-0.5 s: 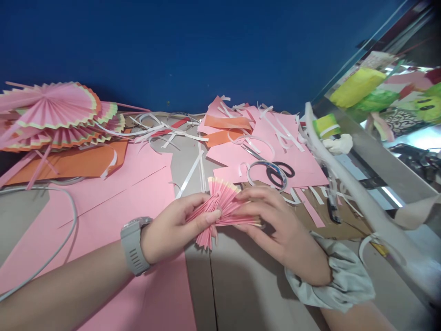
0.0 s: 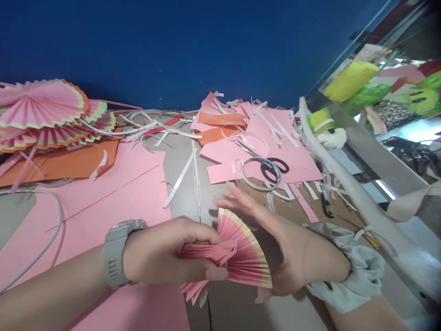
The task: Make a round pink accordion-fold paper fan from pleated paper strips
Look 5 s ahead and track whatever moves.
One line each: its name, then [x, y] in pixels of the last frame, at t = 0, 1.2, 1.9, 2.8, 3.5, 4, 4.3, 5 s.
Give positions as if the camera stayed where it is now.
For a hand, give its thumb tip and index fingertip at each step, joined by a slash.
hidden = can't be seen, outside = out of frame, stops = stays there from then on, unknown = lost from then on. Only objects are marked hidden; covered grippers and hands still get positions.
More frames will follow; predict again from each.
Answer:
pink pleated paper fan piece with yellow edge: [202, 260] [208, 242] [241, 277] [231, 254] [196, 219] [173, 197] stops
pink pleated paper fan piece with yellow edge: [243, 251] [235, 217] [238, 233] [227, 221] [250, 192] [227, 186] [204, 178] [209, 180]
left hand: [222, 270]/[211, 276] [225, 251]/[226, 254] [230, 262]/[226, 256] [224, 247]/[222, 250] [204, 199]/[212, 215] [184, 185]/[192, 194] [184, 177]/[191, 190] [183, 179]/[189, 192]
right hand: [252, 297]/[236, 187] [239, 217]/[237, 210] [230, 241]/[227, 226] [230, 226]/[229, 212] [271, 193]/[268, 185] [255, 209]/[236, 200] [225, 197]/[211, 182] [222, 193]/[223, 180]

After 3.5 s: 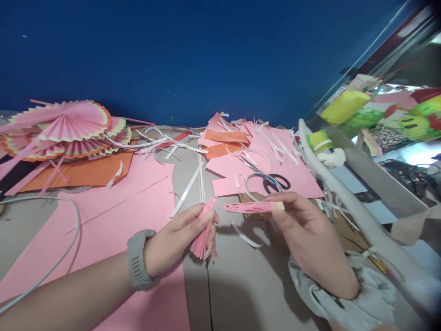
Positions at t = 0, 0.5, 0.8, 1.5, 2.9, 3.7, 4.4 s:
pink pleated paper fan piece with yellow edge: [203, 230] [184, 208] [188, 210] [186, 208] [177, 189] [156, 251] [175, 254]
pink pleated paper fan piece with yellow edge: [254, 207] [233, 200] [212, 192] [216, 193] [189, 208] [167, 269] [172, 302]
left hand: [211, 211]/[218, 227] [194, 198]/[201, 206] [194, 190]/[199, 202] [193, 191]/[198, 203] [182, 186]/[198, 194] [184, 198]/[210, 195] [187, 261]/[232, 218]
right hand: [273, 208]/[270, 201] [258, 223]/[242, 214] [231, 210]/[219, 197] [228, 206]/[229, 195] [206, 209]/[204, 207] [180, 275]/[172, 279] [210, 279]/[195, 283]

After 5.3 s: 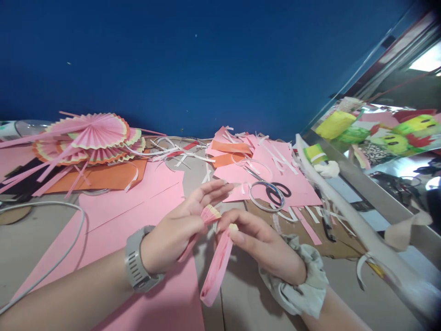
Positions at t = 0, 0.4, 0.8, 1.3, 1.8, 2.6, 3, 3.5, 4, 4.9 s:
pink pleated paper fan piece with yellow edge: [200, 228] [197, 254] [197, 246] [200, 240] [205, 234] [193, 240] [192, 229] [201, 248] [198, 251] [202, 230]
pink pleated paper fan piece with yellow edge: [218, 266] [214, 269] [204, 255] [205, 252] [208, 248] [204, 269] [226, 246] [220, 229] [217, 234] [214, 241]
left hand: [208, 230]/[224, 184] [218, 228]/[235, 185] [183, 190]/[218, 177] [198, 198]/[223, 181] [219, 207]/[218, 235] [208, 246]/[199, 253] [206, 227]/[199, 235] [215, 251]/[222, 261] [210, 260]/[207, 275] [220, 226]/[216, 236]
right hand: [231, 229]/[222, 232] [224, 230]/[222, 238] [219, 228]/[216, 235] [220, 228]/[218, 235] [226, 227]/[222, 230] [217, 243]/[212, 248] [243, 226]/[239, 230] [227, 233]/[217, 211] [220, 245]/[214, 227] [228, 227]/[231, 227]

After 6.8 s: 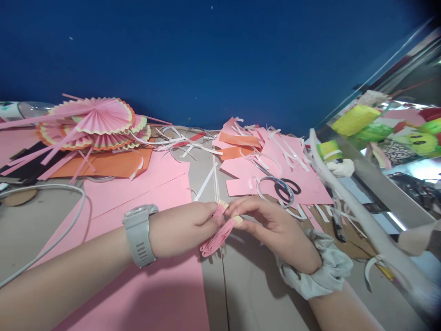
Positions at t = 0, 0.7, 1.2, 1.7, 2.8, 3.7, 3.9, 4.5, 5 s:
pink pleated paper fan piece with yellow edge: [216, 221] [232, 235] [233, 228] [236, 225] [236, 225] [236, 244] [233, 245] [237, 228] [239, 231]
pink pleated paper fan piece with yellow edge: [220, 237] [241, 243] [241, 231] [243, 229] [242, 228] hidden hidden hidden hidden
left hand: [231, 213]/[228, 242] [241, 211]/[242, 270] [245, 212]/[230, 247] [242, 212]/[232, 242] [241, 218]/[227, 247] [251, 246]/[238, 274] [248, 246]/[241, 277] [249, 235]/[229, 252] [245, 242]/[231, 227]
right hand: [236, 221]/[234, 221] [253, 227]/[252, 216] [245, 226]/[248, 216] [247, 224]/[250, 218] [242, 223]/[243, 214] [239, 258]/[237, 235] [238, 254]/[234, 239] [246, 271]/[234, 199] [250, 239]/[245, 209]

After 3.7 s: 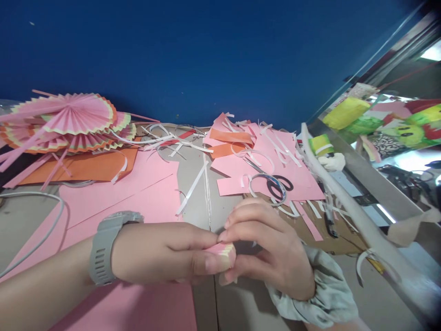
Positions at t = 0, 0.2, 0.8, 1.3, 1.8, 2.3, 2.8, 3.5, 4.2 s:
pink pleated paper fan piece with yellow edge: [220, 253] [218, 255] [223, 235] [225, 237] [237, 234] [225, 208] [216, 203] [216, 206] [219, 187]
left hand: [235, 256]/[223, 287] [232, 256]/[226, 290] [235, 243]/[215, 261] [231, 249]/[219, 231] [226, 249]/[228, 225] [204, 214]/[211, 202] [202, 206]/[205, 202] [210, 211]/[216, 204] [179, 166]/[182, 170]
right hand: [223, 270]/[222, 243] [223, 265]/[219, 248] [230, 285]/[219, 202] [236, 247]/[229, 213] [261, 247]/[255, 208] [247, 213]/[241, 193] [236, 205]/[231, 193] [230, 210]/[225, 187] [252, 185]/[250, 190]

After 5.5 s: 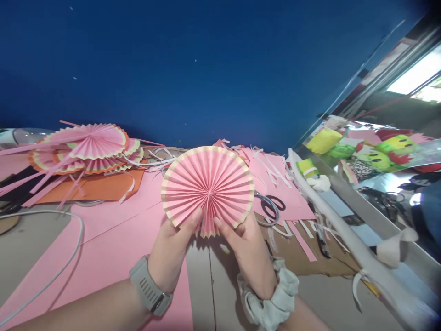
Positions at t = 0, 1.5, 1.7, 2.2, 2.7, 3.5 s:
pink pleated paper fan piece with yellow edge: [208, 191] [179, 166] [181, 169] [193, 171] [193, 175] hidden
left hand: [201, 210]/[201, 198] [179, 183]/[177, 180] [182, 186]/[180, 180] [192, 197]/[200, 193] [204, 218]/[211, 214] [176, 195]/[181, 196]
right hand: [218, 218]/[225, 196] [206, 232]/[196, 229] [201, 245]/[200, 237] [193, 195]/[183, 183] [196, 193]/[194, 177] unknown

